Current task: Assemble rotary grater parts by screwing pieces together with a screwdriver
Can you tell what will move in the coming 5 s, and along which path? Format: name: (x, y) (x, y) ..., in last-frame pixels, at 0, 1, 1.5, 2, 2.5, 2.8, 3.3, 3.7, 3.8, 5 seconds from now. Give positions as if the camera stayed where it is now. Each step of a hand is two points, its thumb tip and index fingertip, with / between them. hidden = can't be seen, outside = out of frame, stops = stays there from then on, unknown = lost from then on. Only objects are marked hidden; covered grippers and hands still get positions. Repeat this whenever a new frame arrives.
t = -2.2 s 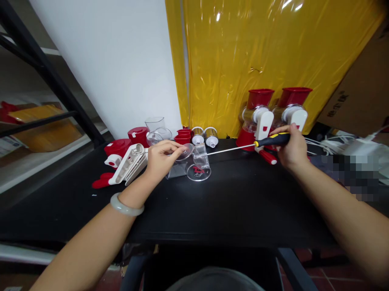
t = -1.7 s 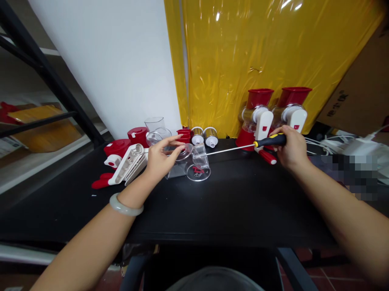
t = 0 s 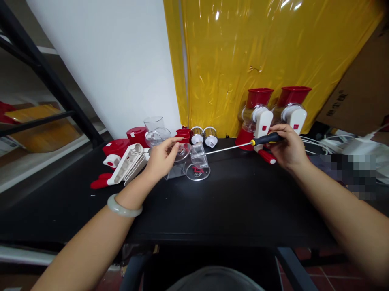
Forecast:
left hand: (179, 145)/(183, 140) (178, 145)/(183, 140) (179, 145)/(183, 141) (178, 145)/(183, 141) (179, 145)/(183, 141) (179, 145)/(183, 141) (181, 143)/(184, 141) (190, 155)/(189, 144) (191, 158)/(189, 144) (197, 166)/(191, 146)

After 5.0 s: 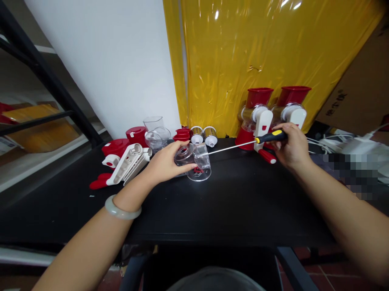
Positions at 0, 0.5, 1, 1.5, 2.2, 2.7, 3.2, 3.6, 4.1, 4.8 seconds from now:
right hand: (280, 125)/(278, 130) (291, 120)/(278, 131) (281, 130)/(279, 127) unknown

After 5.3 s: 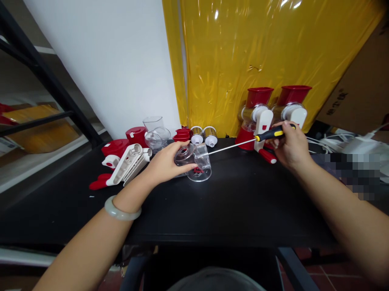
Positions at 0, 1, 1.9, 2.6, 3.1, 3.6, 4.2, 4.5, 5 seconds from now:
right hand: (283, 121)/(277, 127) (282, 131)/(279, 126) (284, 120)/(278, 129) (294, 118)/(277, 129) (279, 122)/(280, 124) (282, 125)/(274, 123) (279, 129)/(275, 122) (286, 119)/(276, 124) (287, 120)/(275, 123)

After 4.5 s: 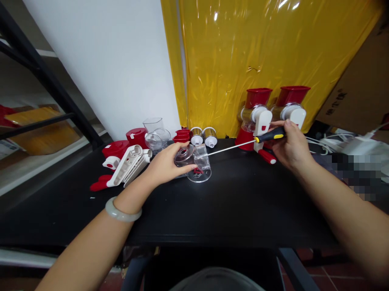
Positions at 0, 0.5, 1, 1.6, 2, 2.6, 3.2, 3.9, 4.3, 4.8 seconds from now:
right hand: (285, 119)/(275, 124) (286, 120)/(274, 124) (282, 119)/(271, 124) (281, 129)/(276, 123) (280, 133)/(278, 124) (278, 128)/(275, 118) (278, 121)/(276, 126) (285, 124)/(276, 124) (281, 126)/(277, 125) (281, 122)/(276, 128)

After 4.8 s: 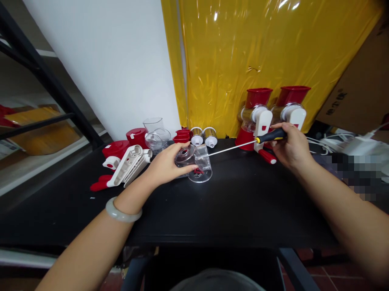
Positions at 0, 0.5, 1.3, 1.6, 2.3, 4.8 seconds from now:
long screwdriver with black and yellow handle: (257, 141) (256, 141) (255, 142) (256, 144) (257, 148) (254, 148)
left hand: (197, 167)/(192, 146) (197, 167)/(191, 146) (198, 167)/(191, 145) (196, 168)/(184, 146) (195, 168)/(185, 158) (184, 171)/(186, 154)
right hand: (281, 123)/(276, 129) (284, 130)/(277, 129) (283, 128)/(277, 132) unknown

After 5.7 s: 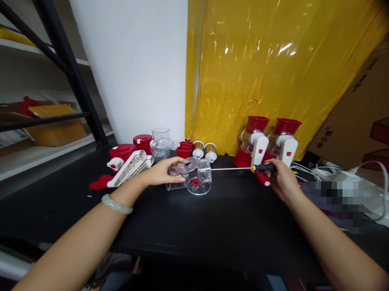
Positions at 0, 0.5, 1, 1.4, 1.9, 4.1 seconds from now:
right hand: (269, 158)/(268, 162) (278, 155)/(268, 163) (271, 160)/(268, 162) (268, 159)/(268, 162) unknown

